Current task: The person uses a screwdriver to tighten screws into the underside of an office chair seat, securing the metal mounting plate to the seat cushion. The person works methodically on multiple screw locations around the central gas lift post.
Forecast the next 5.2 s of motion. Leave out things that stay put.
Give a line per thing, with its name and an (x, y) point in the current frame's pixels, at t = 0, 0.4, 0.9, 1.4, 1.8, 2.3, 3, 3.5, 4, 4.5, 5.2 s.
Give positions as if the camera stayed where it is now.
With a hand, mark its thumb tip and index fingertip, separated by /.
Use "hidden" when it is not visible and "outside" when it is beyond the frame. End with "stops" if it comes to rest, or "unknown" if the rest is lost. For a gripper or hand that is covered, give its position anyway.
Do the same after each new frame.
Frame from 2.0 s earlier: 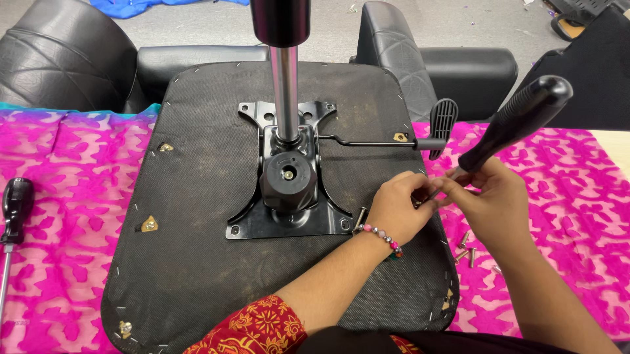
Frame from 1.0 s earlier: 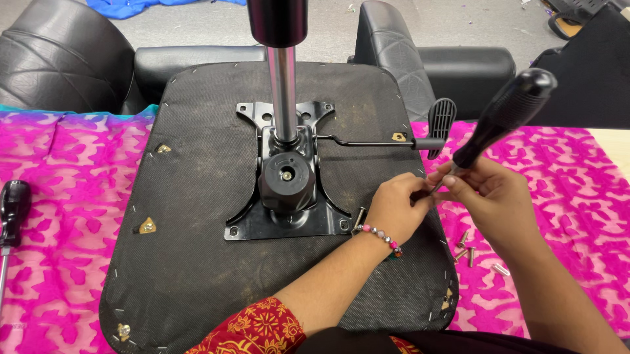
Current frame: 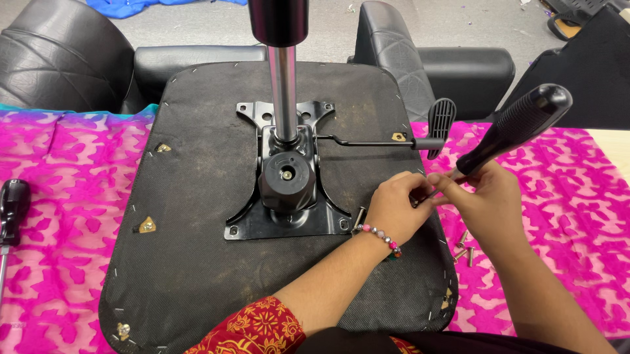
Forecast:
black-handled screwdriver: (487, 148) (488, 147) (467, 148) (479, 156) (472, 148) (488, 155) (469, 150) (484, 153) (477, 153) (466, 155) (476, 148)
right hand: (435, 177)/(444, 178) (449, 178)/(442, 170) (435, 184)/(429, 176) (433, 183)/(439, 181) (439, 184)/(429, 177) (436, 184)/(438, 176) (432, 183)/(440, 173) (442, 183)/(448, 174) (444, 186)/(438, 175) (438, 190)/(434, 174) (436, 181)/(443, 163)

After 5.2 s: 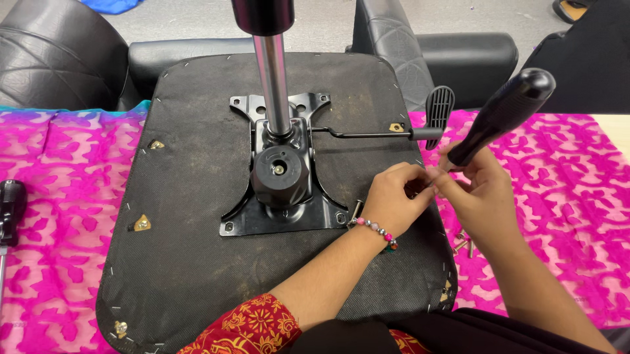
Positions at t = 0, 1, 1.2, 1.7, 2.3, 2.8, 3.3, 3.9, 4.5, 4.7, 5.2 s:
black-handled screwdriver: (475, 139) (476, 153) (468, 149) (473, 143) (478, 144) (474, 141) (478, 145) (461, 149) (482, 148) (474, 149) (481, 145)
right hand: (434, 173)/(442, 155) (441, 179)/(438, 171) (428, 175)/(439, 170) (441, 175)/(444, 162) (444, 178)/(436, 167) (437, 179)/(432, 164) (432, 177)/(437, 159) (426, 176)/(437, 168) (437, 180)/(442, 172) (433, 181)/(442, 169) (449, 176)/(451, 160)

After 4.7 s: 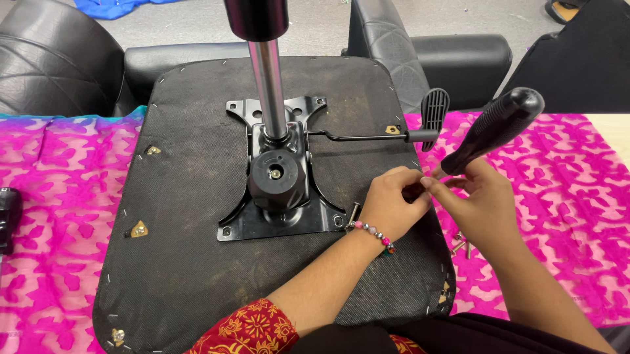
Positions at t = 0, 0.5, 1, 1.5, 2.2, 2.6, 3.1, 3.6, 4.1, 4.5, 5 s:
black-handled screwdriver: (470, 148) (475, 145) (471, 149) (463, 139) (458, 151) (464, 147) (479, 150) (457, 149) (459, 154) (452, 157) (458, 146)
right hand: (430, 181)/(438, 169) (445, 176)/(447, 160) (439, 179)/(435, 168) (430, 170)/(441, 165) (448, 165)/(429, 149) (437, 149)/(439, 140) (431, 151)/(437, 163) (431, 126)/(445, 166) (447, 123)/(442, 159) (449, 173)/(415, 112) (434, 136)/(452, 169)

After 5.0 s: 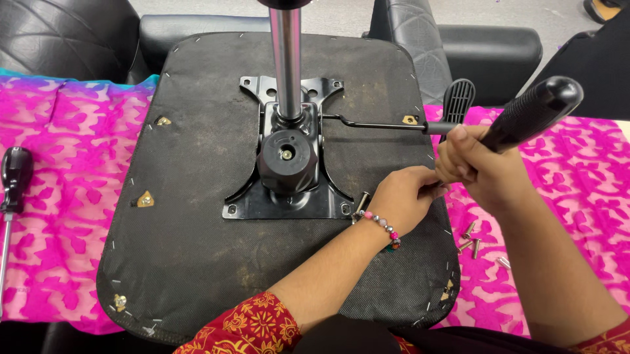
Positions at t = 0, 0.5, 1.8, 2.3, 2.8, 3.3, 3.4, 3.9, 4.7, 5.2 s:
black-handled screwdriver: (489, 142) (493, 154) (460, 190) (410, 217) (388, 217) (378, 193) stops
silver screw: (362, 202) (362, 202) hidden hidden hidden (378, 150) (378, 139) (417, 100) (428, 91) (423, 100)
left hand: (445, 189)/(440, 183) (443, 192)/(442, 172) (373, 188)/(375, 185) (368, 200)/(373, 189) (368, 172)/(372, 162) (384, 155)/(390, 139) (388, 146)/(390, 128) (423, 101)/(422, 88) (419, 105)/(414, 106) (419, 114)/(415, 104)
right hand: (458, 131)/(473, 167) (466, 125)/(464, 166) (418, 167)/(424, 176) (374, 213)/(386, 199) (374, 225)/(377, 206) (382, 207)/(378, 177) (401, 183)/(394, 165) (414, 112)/(415, 95) (425, 100)/(428, 88) (427, 107)/(421, 102)

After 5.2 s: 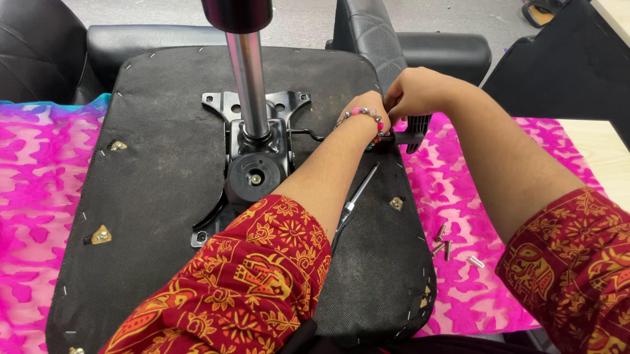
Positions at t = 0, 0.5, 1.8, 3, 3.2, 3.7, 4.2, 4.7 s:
silver screw: (389, 113) (385, 122) hidden hidden (382, 125) stops
left hand: (386, 126)/(382, 117) (370, 118)/(365, 117) (377, 117)/(365, 116) (378, 118)/(376, 111) (372, 120)/(375, 115) (378, 118)/(379, 116) (371, 119)/(375, 115) (379, 119)/(378, 117)
right hand: (393, 120)/(388, 115) (393, 120)/(392, 115) (384, 126)/(388, 122) (379, 125)/(385, 120) (387, 133)/(385, 123) (393, 118)/(401, 120) (381, 129)/(384, 124) (393, 119)/(399, 123)

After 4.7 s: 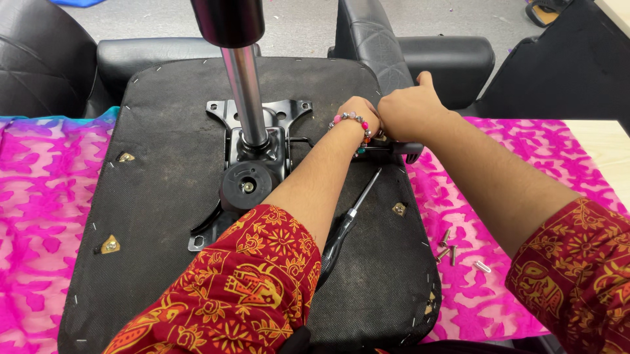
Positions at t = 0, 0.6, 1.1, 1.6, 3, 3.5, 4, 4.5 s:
black-handled screwdriver: (348, 219) (348, 219) (348, 219) (348, 219) (494, 120) (455, 74) (431, 71) (415, 58)
left hand: (381, 123)/(380, 121) (377, 132)/(376, 126) (391, 140)/(387, 129) (392, 133)/(388, 129) (382, 136)/(390, 130) (386, 137)/(392, 125) (385, 137)/(391, 130) (384, 119)/(387, 118)
right hand: (395, 124)/(401, 126) (401, 158)/(406, 152) (366, 229)/(375, 203) (361, 223)/(357, 197) (452, 141)/(458, 136) (419, 100)/(422, 94) (405, 102)/(408, 93) (396, 89)/(398, 86)

